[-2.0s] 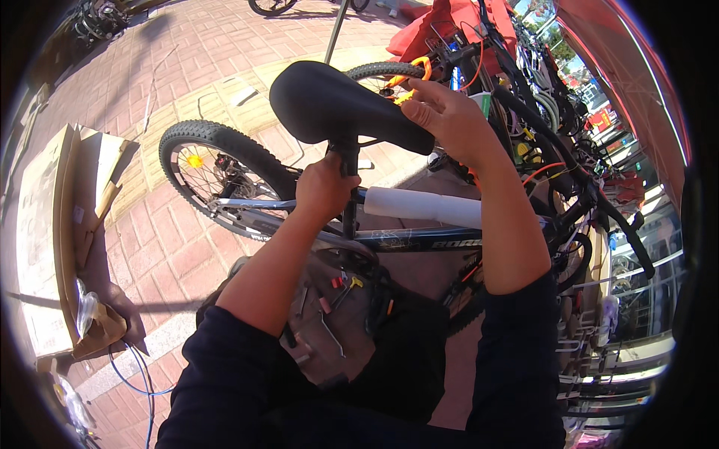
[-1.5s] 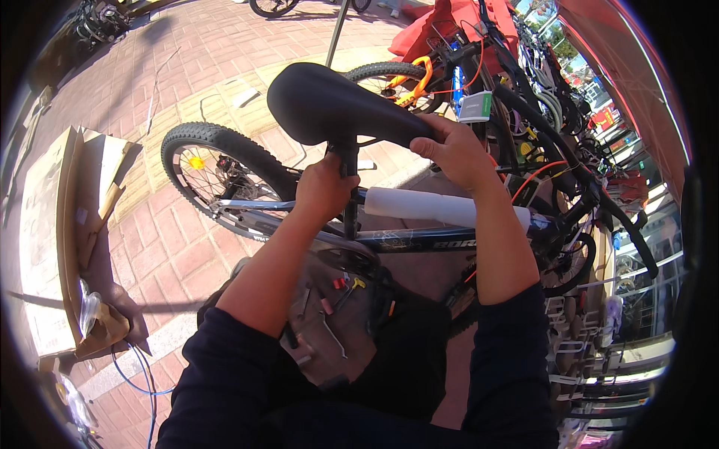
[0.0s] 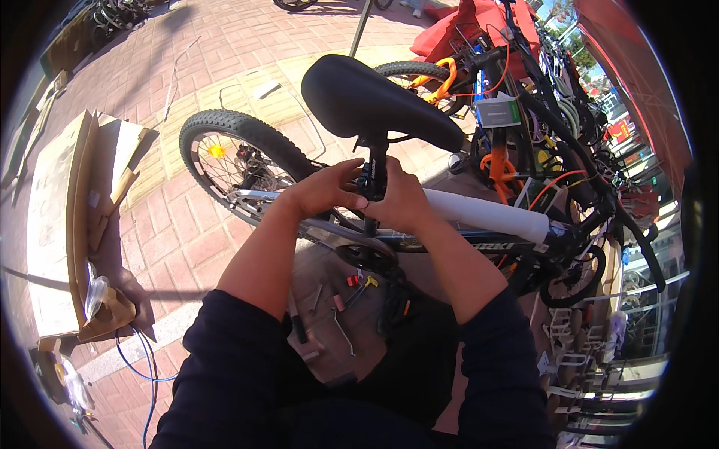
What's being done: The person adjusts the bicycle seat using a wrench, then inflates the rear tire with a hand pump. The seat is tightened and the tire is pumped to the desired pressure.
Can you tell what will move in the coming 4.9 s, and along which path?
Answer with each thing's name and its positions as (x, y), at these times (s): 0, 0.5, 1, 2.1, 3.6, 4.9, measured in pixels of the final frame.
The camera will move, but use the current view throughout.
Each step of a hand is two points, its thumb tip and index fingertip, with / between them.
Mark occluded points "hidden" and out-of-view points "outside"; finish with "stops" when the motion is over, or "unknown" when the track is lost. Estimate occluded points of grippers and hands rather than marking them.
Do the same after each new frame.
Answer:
black mountain bicycle: (395, 224) (397, 222) (400, 225) (384, 219) (396, 222) (366, 216)
left hand: (366, 200)/(370, 164) (375, 198)/(369, 191) (378, 187)/(364, 188) (306, 144)/(283, 134) (382, 111)/(360, 96) (387, 95)/(359, 76)
right hand: (362, 204)/(383, 165) (380, 199)/(382, 166) (386, 184)/(390, 161) (324, 249)/(321, 243) (405, 310)/(417, 301) (326, 266)/(326, 254)

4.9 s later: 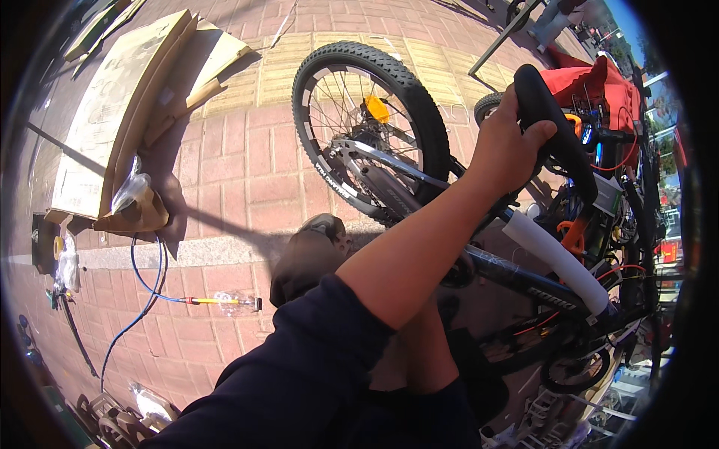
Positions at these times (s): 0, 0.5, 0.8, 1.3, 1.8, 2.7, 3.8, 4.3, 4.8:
black mountain bicycle: (485, 236) (490, 236) (481, 241) (494, 237) (491, 242) (502, 245) (498, 242) stops
yellow tire inflator with blue hose: (219, 301) (219, 301) (219, 301) (219, 301) (221, 299) (206, 168) (399, 138) (384, 130) (403, 143)
left hand: (549, 132)/(523, 97) (546, 134)/(524, 100) (529, 131)/(497, 107) (222, 291)/(221, 293) (255, 302)/(253, 300) (265, 135)/(250, 130) (413, 141)/(409, 128) (397, 134)/(390, 116) (420, 143)/(408, 130)
right hand: (399, 260)/(402, 247) (477, 268)/(497, 253) (595, 164)/(609, 151) (583, 153)/(593, 147) (585, 161)/(593, 152) (550, 139)/(566, 134) (565, 146)/(578, 145) stops

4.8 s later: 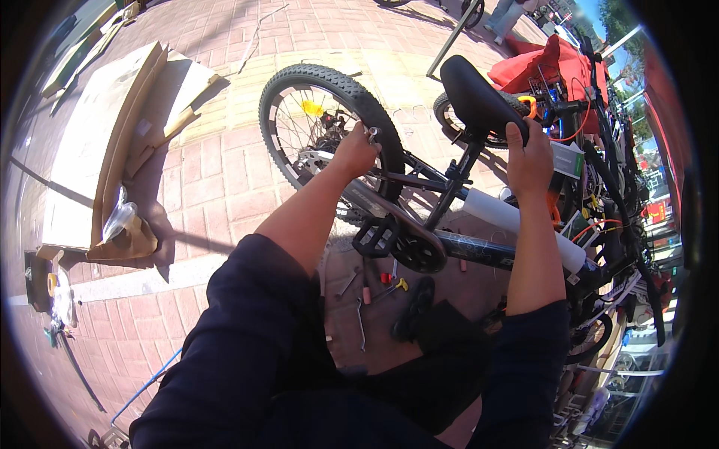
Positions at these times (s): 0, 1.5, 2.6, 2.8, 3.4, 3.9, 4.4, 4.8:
yellow tire inflator with blue hose: (362, 146) (368, 145) (365, 151) (369, 170) (339, 144) (333, 175) (360, 199) (366, 192)
left hand: (379, 145)/(367, 135) (376, 140)/(356, 115) (376, 153)/(364, 123) (379, 168)/(378, 158) (361, 141)/(353, 136) (373, 157)/(376, 142) (385, 178)/(389, 174) (338, 120)/(341, 119)
right hand: (508, 122)/(526, 118) (514, 125)/(526, 121) (512, 125)/(527, 121) (513, 127)/(527, 122) (512, 127)/(527, 122) (424, 174)/(446, 142) (384, 169)/(391, 153) (401, 163)/(391, 155)

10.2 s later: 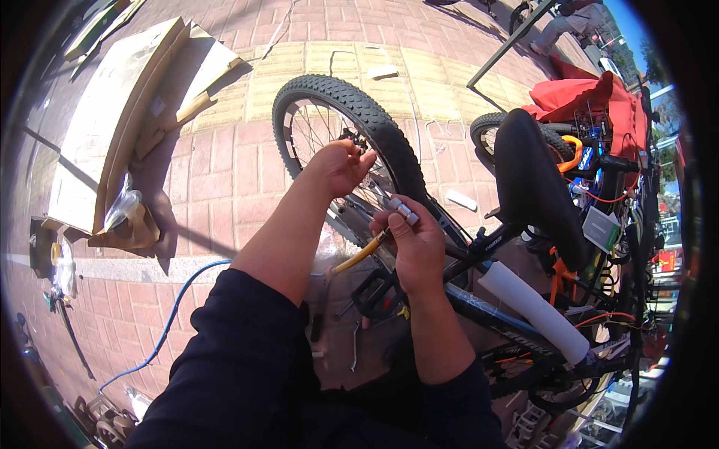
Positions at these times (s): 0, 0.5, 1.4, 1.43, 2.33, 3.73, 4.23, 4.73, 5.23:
yellow tire inflator with blue hose: (373, 245) (377, 235) (361, 181) (361, 181) (358, 183) (363, 191) (365, 190) (366, 193) (368, 199)
left hand: (351, 143)/(357, 147) (397, 216)/(403, 215) (368, 169)/(370, 169) (369, 171)/(371, 170) (368, 168)/(372, 167) (374, 166)/(375, 167) stops
right hand: (395, 211)/(391, 199) (398, 201)/(402, 201) (380, 117)/(403, 122) stops

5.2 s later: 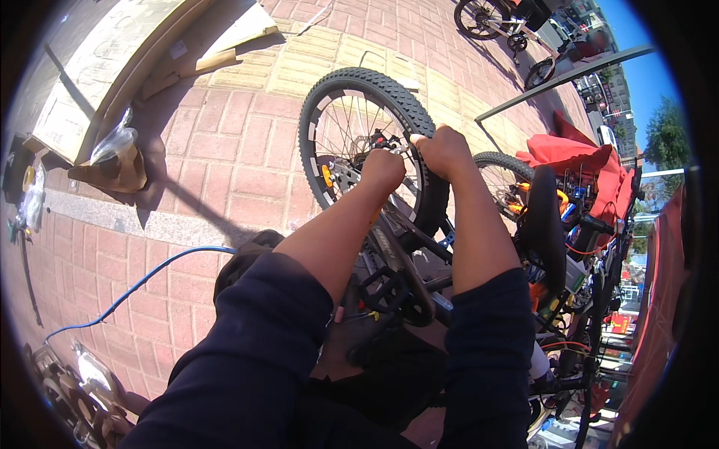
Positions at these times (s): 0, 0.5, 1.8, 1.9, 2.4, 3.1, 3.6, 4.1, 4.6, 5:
yellow tire inflator with blue hose: (377, 200) (377, 207) (388, 210) (388, 212) (371, 208) (376, 216) (375, 217) (375, 216) (371, 216) (391, 221)
left hand: (393, 172)/(389, 174) (399, 173)/(396, 175) (442, 173)/(417, 188) (440, 172)/(419, 185) (402, 158)/(388, 178) (401, 172)/(403, 175) (400, 172)/(402, 176) (400, 170)/(403, 176) (398, 144)/(392, 165) (446, 174)/(416, 192)
right hand: (413, 140)/(436, 142) (414, 140)/(437, 147) (437, 169)/(427, 166) (435, 169)/(426, 168) (443, 151)/(437, 160) (442, 147)/(434, 170) (441, 147)/(432, 169) (441, 148)/(432, 170) (447, 149)/(431, 165) (435, 171)/(426, 173)

